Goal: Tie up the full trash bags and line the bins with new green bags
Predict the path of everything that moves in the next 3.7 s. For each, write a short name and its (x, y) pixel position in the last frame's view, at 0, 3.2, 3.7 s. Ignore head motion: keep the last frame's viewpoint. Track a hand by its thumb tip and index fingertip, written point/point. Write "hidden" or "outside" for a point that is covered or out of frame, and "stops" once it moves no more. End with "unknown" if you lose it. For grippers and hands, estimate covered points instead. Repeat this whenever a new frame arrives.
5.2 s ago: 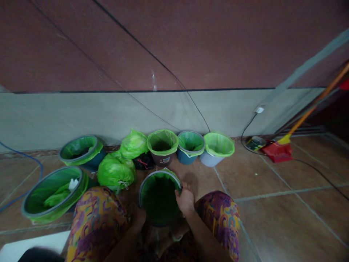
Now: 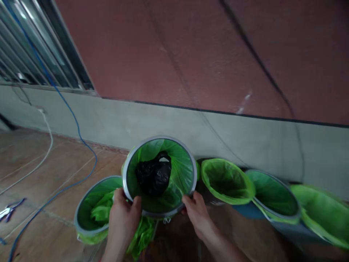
blue trash bin: (160, 180) outside outside
gray bin rim ring: (160, 176) (238, 183) (238, 183)
green trash bag with black trash inside: (160, 176) (216, 246) (219, 246)
right hand: (182, 196)/(183, 197) (257, 248)/(254, 256) (251, 235)/(244, 225)

